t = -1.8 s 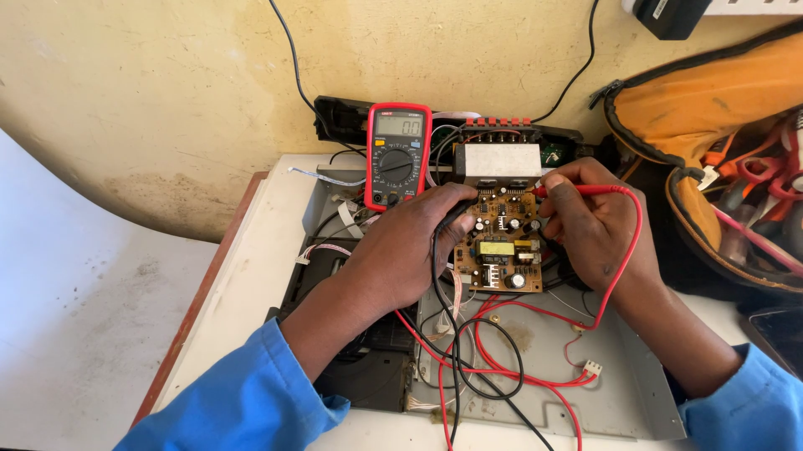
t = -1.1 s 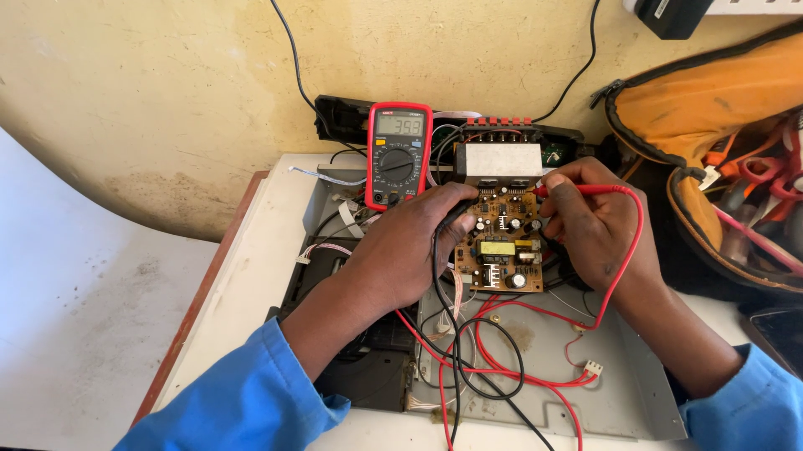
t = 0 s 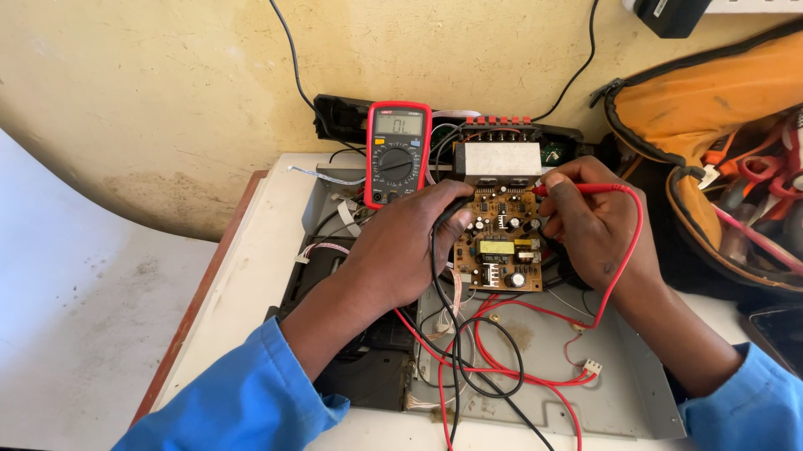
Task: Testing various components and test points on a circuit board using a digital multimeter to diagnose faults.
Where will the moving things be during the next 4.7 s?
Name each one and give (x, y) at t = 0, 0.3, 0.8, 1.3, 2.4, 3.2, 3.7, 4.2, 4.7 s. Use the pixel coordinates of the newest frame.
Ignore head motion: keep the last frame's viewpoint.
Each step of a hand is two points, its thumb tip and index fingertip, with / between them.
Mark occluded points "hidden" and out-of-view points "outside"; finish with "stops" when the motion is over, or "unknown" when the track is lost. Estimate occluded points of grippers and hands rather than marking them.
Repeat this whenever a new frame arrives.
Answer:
red multimeter probe: (580, 188) (581, 188) (582, 188) (582, 187) (571, 188) (585, 183) (596, 182) (564, 188) (564, 188)
right hand: (553, 177)/(546, 195) (554, 177)/(545, 196) (559, 178)/(548, 198) (557, 176)/(546, 193) (546, 177)/(535, 191) (563, 174)/(548, 188) (578, 172)/(561, 187) (536, 178)/(530, 187) (537, 178)/(527, 185)

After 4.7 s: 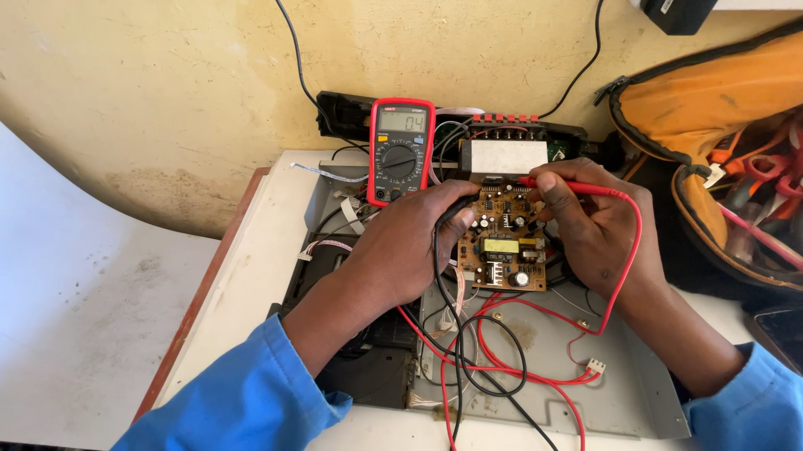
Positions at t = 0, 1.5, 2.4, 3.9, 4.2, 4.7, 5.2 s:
red multimeter probe: (568, 185) (593, 181) (601, 181) (595, 183) (596, 182) (593, 184) (587, 185)
black multimeter probe: (457, 205) (476, 218) (491, 219) stops
left hand: (472, 212)/(476, 188) (495, 223)/(500, 201) (503, 226)/(505, 196) (498, 222)/(503, 193) stops
right hand: (541, 176)/(531, 182) (574, 161)/(554, 179) (580, 162)/(566, 184) (570, 165)/(554, 179) (570, 163)/(556, 178) (568, 164)/(555, 191) (559, 169)/(550, 198)

